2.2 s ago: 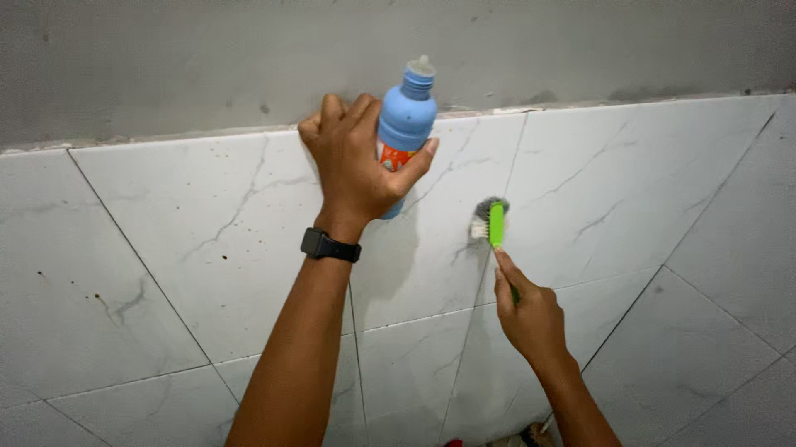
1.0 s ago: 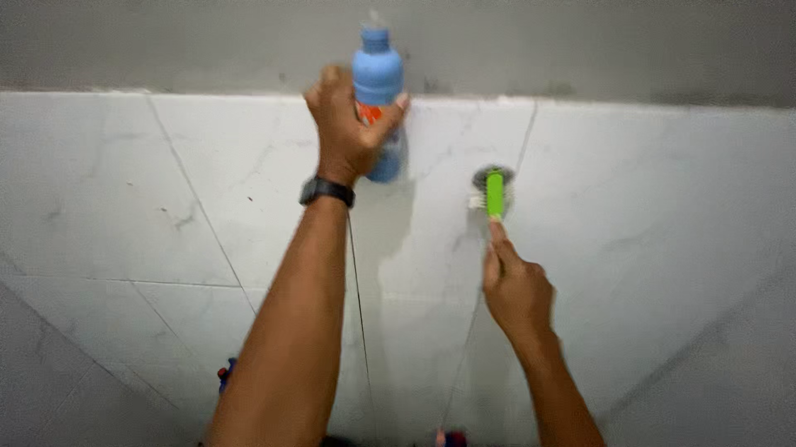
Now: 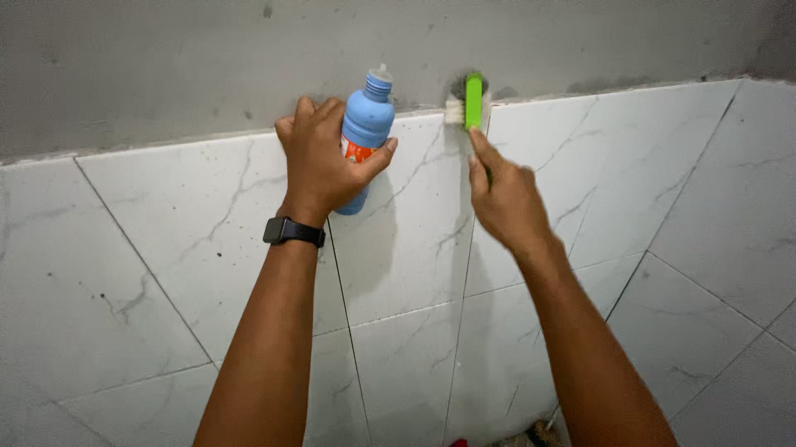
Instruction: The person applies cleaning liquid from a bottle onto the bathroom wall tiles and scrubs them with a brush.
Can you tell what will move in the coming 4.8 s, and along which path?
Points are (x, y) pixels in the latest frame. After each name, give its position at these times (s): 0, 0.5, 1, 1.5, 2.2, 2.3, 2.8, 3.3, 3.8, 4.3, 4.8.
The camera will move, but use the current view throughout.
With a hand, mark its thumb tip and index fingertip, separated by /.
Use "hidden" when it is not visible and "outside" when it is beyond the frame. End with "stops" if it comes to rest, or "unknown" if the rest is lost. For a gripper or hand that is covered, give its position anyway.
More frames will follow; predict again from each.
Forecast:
blue cleaner bottle: (363, 142) (360, 143) (358, 145) (361, 145) (358, 147) (359, 148) (376, 128) (352, 122) (379, 131) (364, 139) (361, 137)
green scrub brush: (474, 124) (478, 157) (488, 202) (486, 212) (467, 228) (471, 217) (458, 205) (469, 176) (474, 199) (480, 148) (469, 144)
left hand: (394, 148)/(361, 135) (394, 151)/(362, 136) (390, 152)/(358, 131) (390, 153)/(362, 138) (390, 152)/(363, 136) (391, 153)/(364, 136) (380, 158)/(360, 119) (361, 130)/(371, 104) (394, 141)/(364, 121) (392, 141)/(361, 131) (389, 137)/(359, 130)
right hand: (477, 171)/(477, 146) (477, 192)/(479, 160) (484, 236)/(487, 208) (482, 244)/(486, 217) (469, 265)/(468, 234) (475, 250)/(473, 221) (464, 239)/(459, 213) (475, 212)/(466, 185) (478, 236)/(477, 208) (483, 188)/(480, 156) (474, 187)/(470, 158)

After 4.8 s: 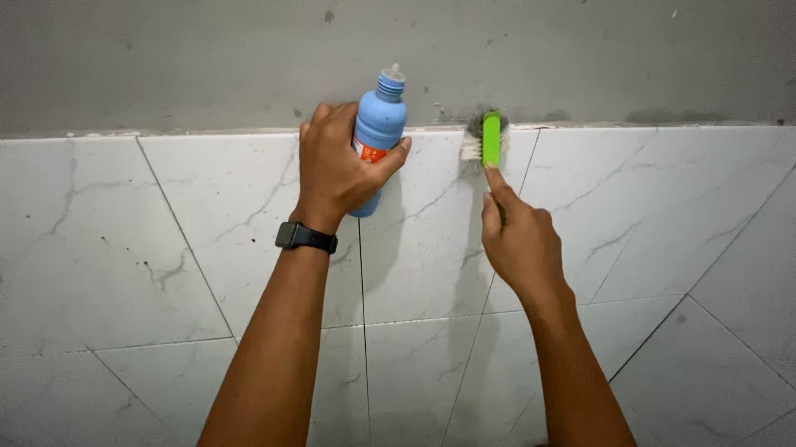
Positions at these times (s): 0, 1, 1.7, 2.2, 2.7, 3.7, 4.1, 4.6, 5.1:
blue cleaner bottle: (376, 142) (440, 303) (488, 293) (557, 269) (554, 265) (591, 157) (590, 147) (585, 157) (584, 156)
green scrub brush: (491, 160) (471, 219) (469, 219) (454, 236) (464, 217) (494, 180) (498, 198) (495, 229) (504, 241)
left hand: (405, 146)/(375, 135) (469, 289)/(452, 280) (503, 286)/(505, 280) (462, 285)/(477, 267) (464, 267)/(459, 217) (504, 231)/(490, 192) (510, 244)/(494, 203) (508, 271)/(490, 234) (517, 287)/(499, 245)
right hand: (489, 206)/(490, 175) (468, 252)/(473, 220) (495, 261)/(478, 263) (553, 238)/(557, 235) (545, 222)/(565, 220) (568, 164)/(602, 127) (567, 154)/(604, 128) (568, 165)/(600, 130) (570, 165)/(598, 130)

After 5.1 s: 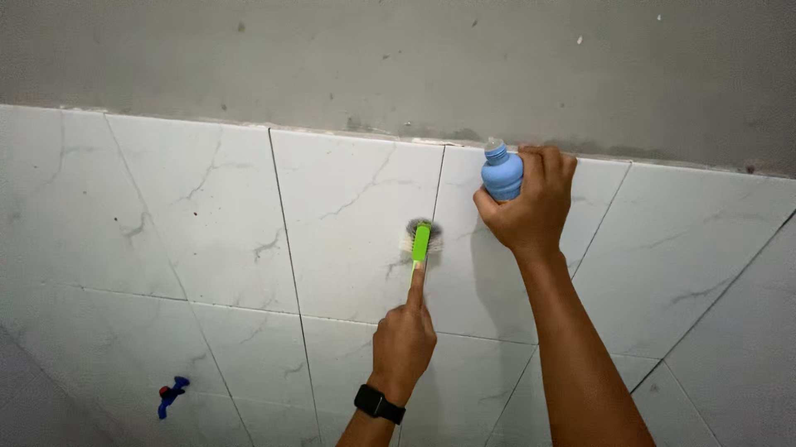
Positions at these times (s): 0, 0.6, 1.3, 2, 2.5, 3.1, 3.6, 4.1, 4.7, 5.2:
green scrub brush: (419, 257) (424, 253) (419, 221) (431, 173) (425, 179) (426, 186) (418, 220) (421, 234) (418, 256) (421, 232)
left hand: (425, 307)/(413, 261) (428, 299)/(421, 254) (426, 266)/(415, 225) (433, 231)/(423, 187) (431, 231)/(421, 189) (433, 236)/(419, 193) (427, 263)/(415, 224) (426, 273)/(417, 232) (425, 298)/(414, 258) (429, 274)/(417, 232)

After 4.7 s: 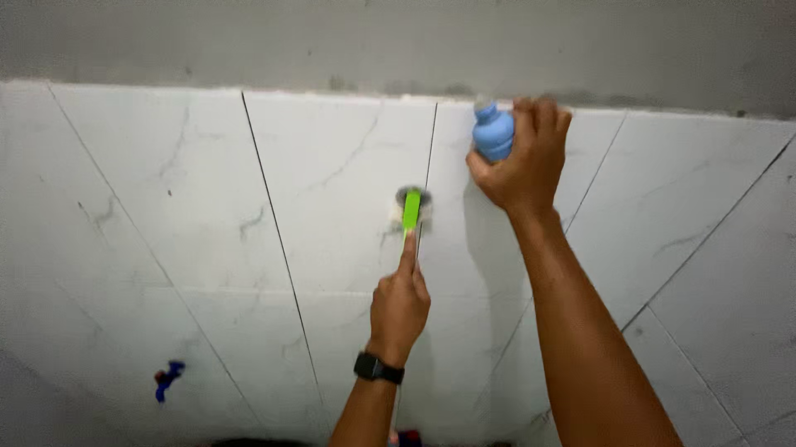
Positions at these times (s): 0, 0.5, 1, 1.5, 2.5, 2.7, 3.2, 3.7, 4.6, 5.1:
green scrub brush: (409, 226) (412, 201) (412, 140) (395, 158) (405, 240) (395, 204) (395, 226) (388, 227) (367, 136) (378, 193)
left hand: (419, 269)/(406, 229) (422, 245)/(408, 201) (419, 199)/(405, 151) (404, 203)/(389, 157) (414, 281)/(403, 237) (402, 247)/(391, 206) (400, 266)/(391, 225) (399, 264)/(385, 225) (376, 189)/(362, 142) (388, 236)/(378, 195)
right hand: (481, 151)/(513, 107) (482, 151)/(508, 114) (483, 155)/(511, 117) (482, 155)/(513, 112) (481, 152)/(508, 120) (481, 155)/(511, 113) (483, 156)/(512, 121) (482, 154)/(508, 129) stops

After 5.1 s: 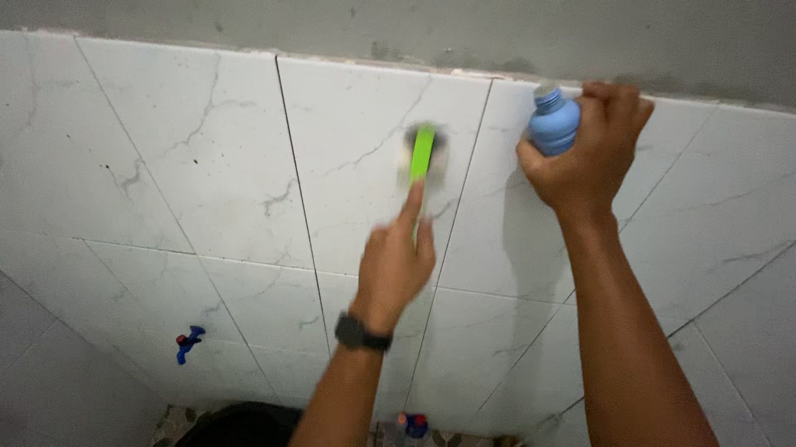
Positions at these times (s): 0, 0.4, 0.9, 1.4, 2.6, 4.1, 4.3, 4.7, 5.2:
green scrub brush: (418, 175) (413, 192) (408, 149) (448, 104) (462, 128) (478, 172) (456, 249) (479, 106) (476, 133)
left hand: (425, 223)/(417, 178) (425, 227)/(415, 184) (417, 198)/(405, 157) (448, 168)/(439, 120) (469, 188)/(458, 139) (482, 218)/(473, 172) (461, 280)/(452, 243) (480, 173)/(470, 126) (480, 185)/(475, 137)

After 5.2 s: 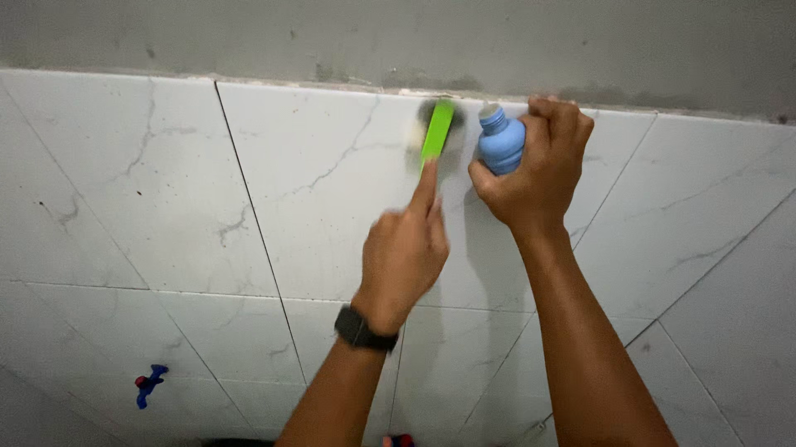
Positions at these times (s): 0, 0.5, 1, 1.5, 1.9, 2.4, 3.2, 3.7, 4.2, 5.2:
green scrub brush: (430, 154) (434, 203) (428, 227) (440, 168) (441, 161) (432, 221) (436, 188) (417, 205) (397, 162) (433, 202)
left hand: (437, 206)/(429, 158) (441, 249)/(431, 209) (430, 269)/(424, 230) (442, 218)/(434, 170) (444, 212)/(439, 161) (438, 264)/(428, 219) (440, 236)/(429, 190) (424, 251)/(413, 205) (408, 214)/(391, 165) (439, 249)/(428, 200)

